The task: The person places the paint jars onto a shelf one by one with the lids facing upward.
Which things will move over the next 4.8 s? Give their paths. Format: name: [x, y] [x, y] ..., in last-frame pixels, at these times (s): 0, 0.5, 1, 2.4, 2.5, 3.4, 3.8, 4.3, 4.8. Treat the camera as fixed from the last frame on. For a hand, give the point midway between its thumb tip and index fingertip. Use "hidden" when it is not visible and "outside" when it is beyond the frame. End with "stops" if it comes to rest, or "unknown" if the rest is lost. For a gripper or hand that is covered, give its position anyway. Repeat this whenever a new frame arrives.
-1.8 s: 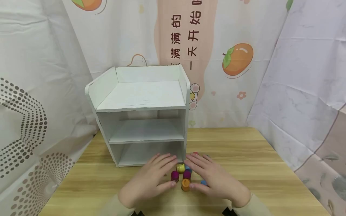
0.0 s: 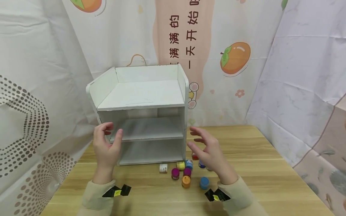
magenta paint jar: [175, 174] [175, 174] [175, 174] [175, 174] [175, 175] [166, 180] stops
left hand: [118, 128] [109, 128] stops
right hand: [192, 137] [189, 141] [182, 154] [178, 176] [177, 177] [168, 177] [167, 182] [167, 184] [167, 181]

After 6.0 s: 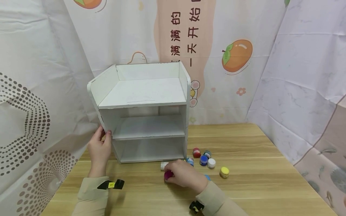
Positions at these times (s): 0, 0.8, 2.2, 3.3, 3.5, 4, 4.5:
magenta paint jar: [169, 176] [177, 162] [170, 120] [170, 98] [170, 98] [169, 94] [168, 93]
right hand: [168, 179] [177, 166] [171, 124] [170, 99] [171, 99] [172, 94] [172, 93]

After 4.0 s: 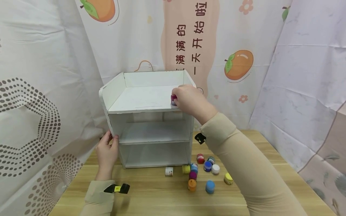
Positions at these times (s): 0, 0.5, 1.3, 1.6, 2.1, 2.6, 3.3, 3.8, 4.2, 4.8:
right hand: [178, 99] [178, 98] [180, 99] [183, 109] [186, 131] [190, 147] [192, 168] [197, 180] [195, 186] [189, 189]

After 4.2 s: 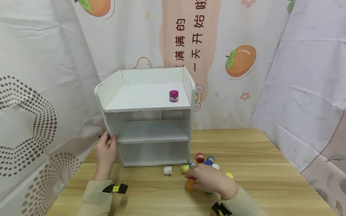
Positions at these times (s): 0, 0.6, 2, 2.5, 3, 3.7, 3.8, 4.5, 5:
orange paint jar: [191, 185] [187, 185] [178, 186] [178, 186] [177, 183] stops
right hand: [194, 187] [187, 189] [181, 182] [183, 185] [181, 187] [174, 184] [175, 183] [177, 187] [177, 181]

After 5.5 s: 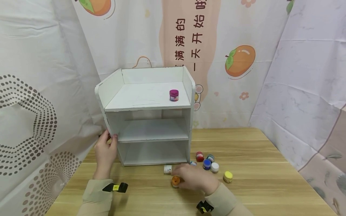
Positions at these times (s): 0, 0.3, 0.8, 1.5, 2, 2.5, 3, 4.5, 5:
orange paint jar: [176, 182] [176, 181] [176, 181] [176, 174] [181, 167] [182, 165] [180, 155] [164, 109] [160, 94]
right hand: [177, 183] [177, 186] [178, 186] [177, 179] [182, 171] [183, 167] [182, 158] [166, 113] [161, 96]

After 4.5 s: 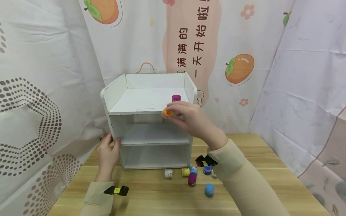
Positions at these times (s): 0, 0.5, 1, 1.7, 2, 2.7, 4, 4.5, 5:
orange paint jar: [168, 113] [164, 98] [162, 99] stops
right hand: [170, 116] [165, 100] [162, 100] [161, 101] [161, 99] [161, 97] [186, 142] [193, 155] [195, 164]

